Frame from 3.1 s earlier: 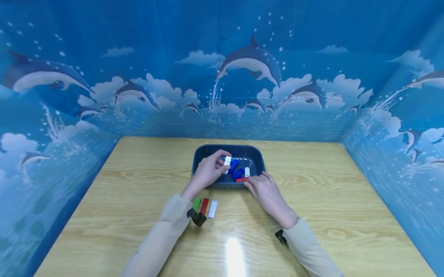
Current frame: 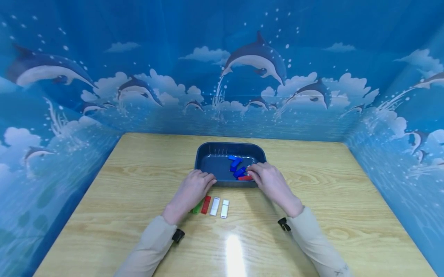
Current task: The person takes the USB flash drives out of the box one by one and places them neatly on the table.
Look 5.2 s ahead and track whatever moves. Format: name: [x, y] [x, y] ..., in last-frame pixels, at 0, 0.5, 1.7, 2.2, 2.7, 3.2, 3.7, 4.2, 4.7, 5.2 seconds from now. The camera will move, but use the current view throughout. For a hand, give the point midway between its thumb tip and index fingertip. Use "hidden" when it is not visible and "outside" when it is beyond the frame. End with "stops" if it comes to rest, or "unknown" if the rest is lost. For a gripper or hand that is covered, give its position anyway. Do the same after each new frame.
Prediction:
red USB drive: [244, 178] [243, 178] [243, 173] [238, 204] [234, 208] stops
right hand: [246, 174] [244, 177] [241, 171] [235, 203] [232, 207] [233, 201] [244, 171] [246, 172] [246, 175] [242, 166]

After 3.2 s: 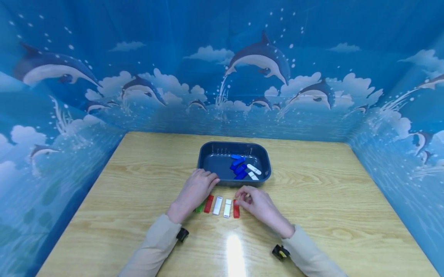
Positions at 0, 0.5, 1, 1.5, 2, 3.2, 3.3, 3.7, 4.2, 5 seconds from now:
white rectangular USB drive: [253, 175] [253, 175] [253, 175] [249, 174] [249, 169] [246, 207] stops
right hand: [236, 201] [247, 171] [249, 172] [248, 174] [245, 166] [243, 204] [243, 204] [243, 203] [246, 184] [239, 178]

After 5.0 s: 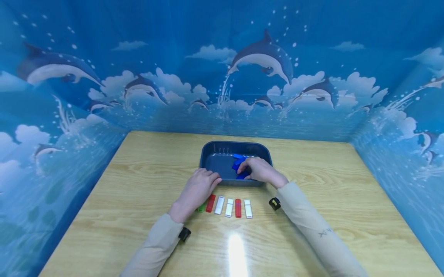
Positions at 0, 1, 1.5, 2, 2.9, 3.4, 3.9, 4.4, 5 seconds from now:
dark blue USB drive: [242, 175] [244, 170] [244, 166] [252, 186] [257, 208] stops
right hand: [241, 177] [240, 173] [240, 161] [250, 183] [255, 206] [256, 192] [249, 166] [239, 162] [240, 166]

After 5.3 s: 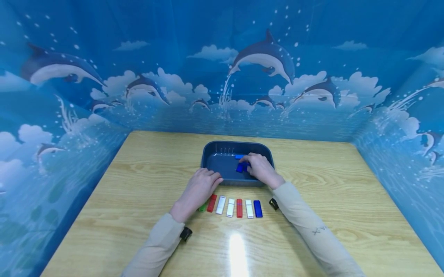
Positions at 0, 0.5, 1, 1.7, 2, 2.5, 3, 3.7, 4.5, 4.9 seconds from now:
blue rounded USB drive: [246, 162] [255, 161] [264, 186] [268, 207] stops
white rounded USB drive: [258, 166] [258, 166] [258, 166] [258, 166] [258, 166] [258, 166] [258, 166] [253, 166] [256, 163] [272, 172]
right hand: [243, 163] [253, 160] [261, 183] [265, 204] [266, 201] [266, 179] [251, 163] [253, 166] [252, 158] [270, 166]

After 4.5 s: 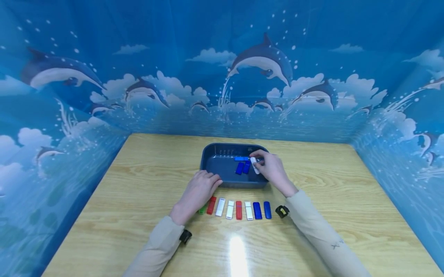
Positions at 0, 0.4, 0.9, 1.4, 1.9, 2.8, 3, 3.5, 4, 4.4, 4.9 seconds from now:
white rounded USB drive: [255, 165] [270, 174] [278, 206] [276, 210] stops
dark blue USB drive: [239, 168] [239, 168] [239, 168] [239, 168] [239, 168] [240, 169] [243, 171] [244, 167] [253, 165] [275, 182] [287, 208]
right hand: [252, 160] [268, 167] [275, 201] [274, 204] [271, 183] [239, 170] [242, 171] [241, 167] [251, 164] [271, 180] [284, 205]

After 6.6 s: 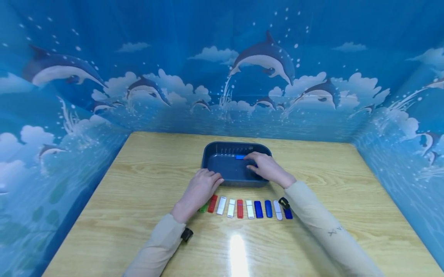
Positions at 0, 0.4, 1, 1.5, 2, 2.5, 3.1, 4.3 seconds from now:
light blue USB drive: [241, 157] [240, 158] [245, 163] [251, 157] [283, 171] [295, 204] [297, 209] hidden
right hand: [245, 163] [239, 159] [241, 165] [249, 156] [281, 168] [292, 200] [296, 202] [255, 166]

